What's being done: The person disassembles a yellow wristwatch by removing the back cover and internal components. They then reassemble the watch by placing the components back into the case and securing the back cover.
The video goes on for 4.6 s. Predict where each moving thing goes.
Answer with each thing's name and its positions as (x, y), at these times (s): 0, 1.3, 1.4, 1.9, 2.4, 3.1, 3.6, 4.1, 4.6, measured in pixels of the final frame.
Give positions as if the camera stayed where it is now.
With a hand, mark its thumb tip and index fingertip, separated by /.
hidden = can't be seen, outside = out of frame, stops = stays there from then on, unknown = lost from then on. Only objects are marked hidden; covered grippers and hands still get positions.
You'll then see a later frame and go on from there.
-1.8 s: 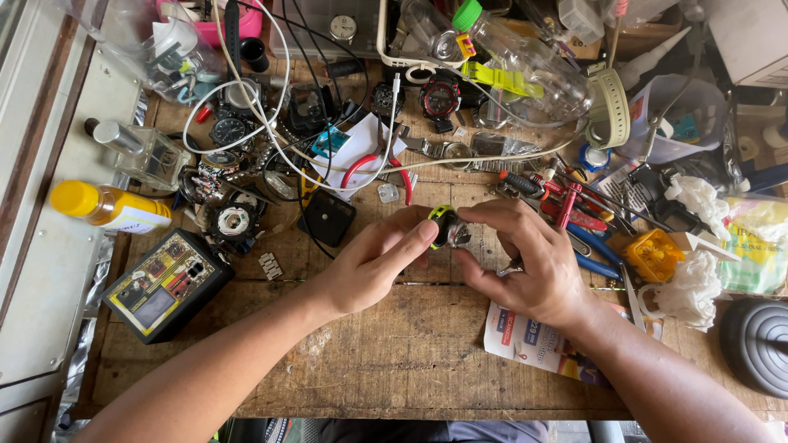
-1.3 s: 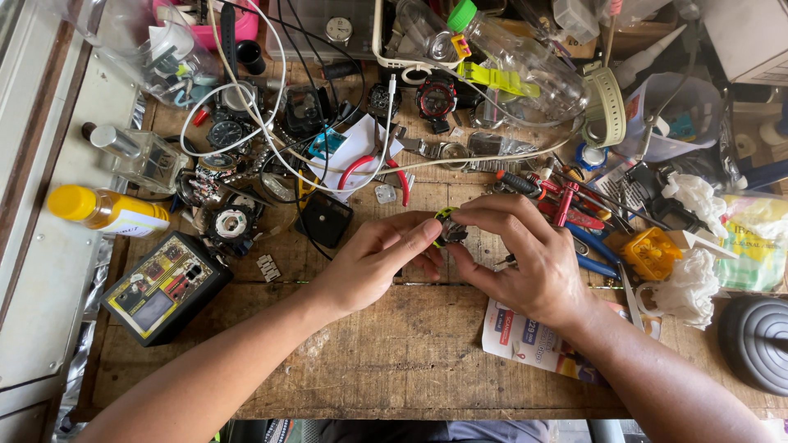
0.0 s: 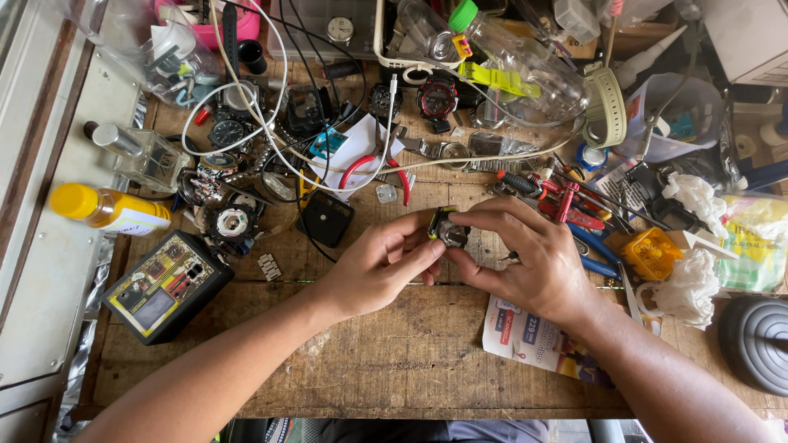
left hand: (442, 251)/(463, 224) (439, 252)/(463, 237) (440, 252)/(461, 240) (440, 251)/(459, 245) (441, 252)/(460, 242) (443, 250)/(460, 245) (444, 253)/(461, 238) (446, 254)/(465, 226) (446, 254)/(461, 223)
right hand: (450, 247)/(450, 217) (458, 239)/(450, 223) (456, 240)/(451, 225) (457, 243)/(453, 234) (461, 244)/(454, 241) (459, 246)/(452, 245) (460, 240)/(450, 237) stops

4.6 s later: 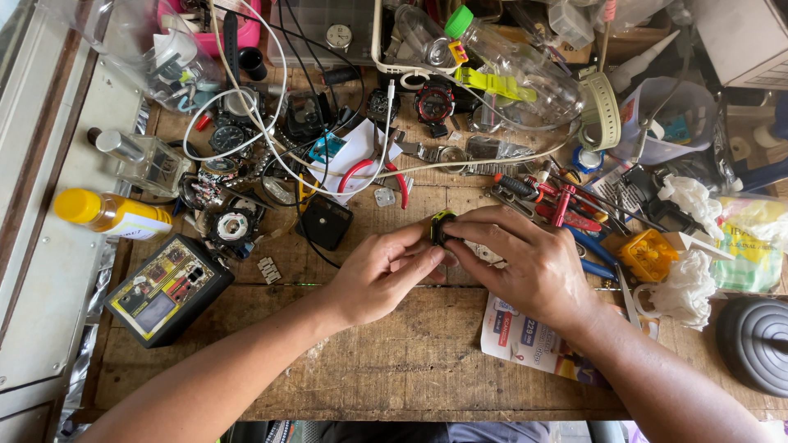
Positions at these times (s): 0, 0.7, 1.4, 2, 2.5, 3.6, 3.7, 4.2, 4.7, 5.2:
left hand: (443, 256)/(457, 226) (445, 247)/(460, 229) (443, 250)/(451, 246) (440, 251)/(453, 240) (441, 255)/(449, 250) (449, 261)/(461, 239) stops
right hand: (453, 242)/(446, 234) (452, 243)/(446, 235) (454, 249)/(448, 241) (454, 247)/(449, 242) (454, 247)/(449, 243) (457, 256)/(458, 247) stops

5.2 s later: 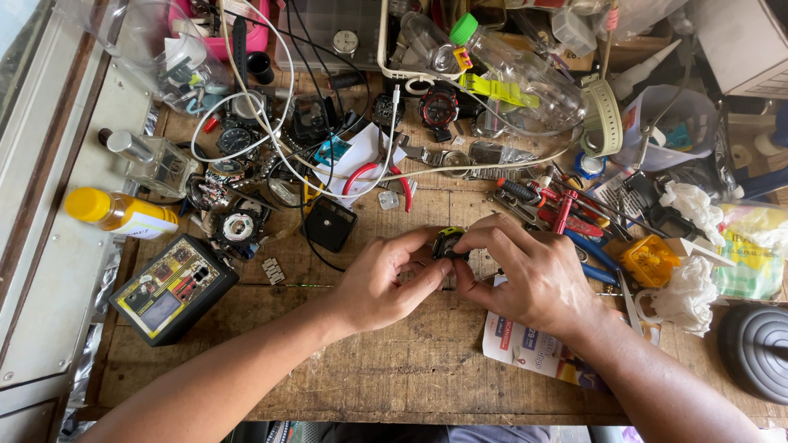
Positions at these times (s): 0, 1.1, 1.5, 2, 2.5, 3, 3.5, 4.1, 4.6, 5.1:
black and neon-yellow watch case: (448, 242) (444, 238) (442, 235) (441, 232) (441, 232) (441, 233) (439, 237) (433, 228) stops
round watch movement module: (449, 245) (452, 246) (451, 242) (447, 237) (447, 236) (446, 239) (442, 242) (436, 232) stops
left hand: (450, 265)/(463, 240) (445, 261)/(459, 236) (442, 260)/(455, 242) (439, 256)/(455, 232) (441, 256)/(455, 233) (442, 256)/(456, 241) (444, 253)/(456, 241) (435, 246)/(449, 227) (436, 244)/(450, 217) (438, 248)/(450, 219)
right hand: (461, 261)/(461, 250) (454, 264)/(453, 236) (454, 256)/(450, 231) (455, 250)/(452, 228) (456, 249)/(453, 225) (452, 251)/(445, 230) (452, 258)/(442, 236) (450, 246)/(445, 233) stops

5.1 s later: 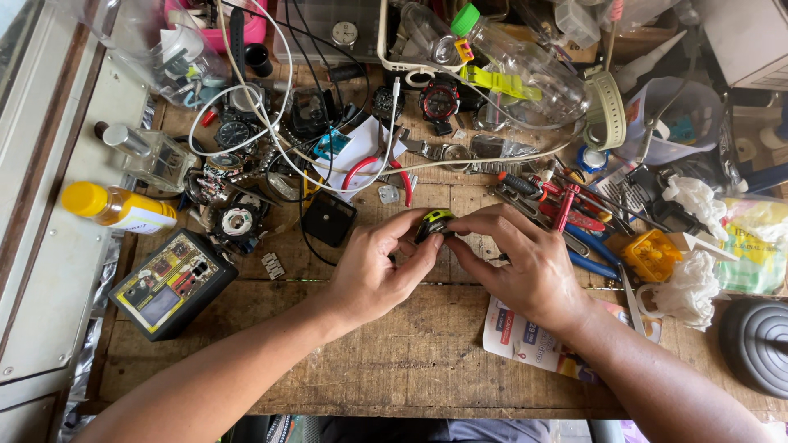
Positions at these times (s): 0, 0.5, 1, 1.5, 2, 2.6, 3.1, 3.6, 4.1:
round watch movement module: (437, 226) (435, 223) (427, 218) (427, 215) (434, 226) (430, 218) (424, 215) (429, 218) (430, 218)
left hand: (438, 242)/(451, 213) (439, 239)/(449, 212) (425, 232)/(433, 216) (420, 232)/(428, 219) (434, 243)/(442, 230) (426, 234)/(436, 225) (423, 230)/(431, 219) (430, 236)/(434, 230) (429, 235)/(439, 225)
right hand: (451, 237)/(446, 222) (453, 237)/(443, 227) (496, 241)/(484, 211) (502, 233)/(490, 202) (464, 240)/(466, 205) (477, 253)/(476, 236) (457, 245)/(449, 240) (462, 240)/(448, 232) (462, 240)/(458, 229)

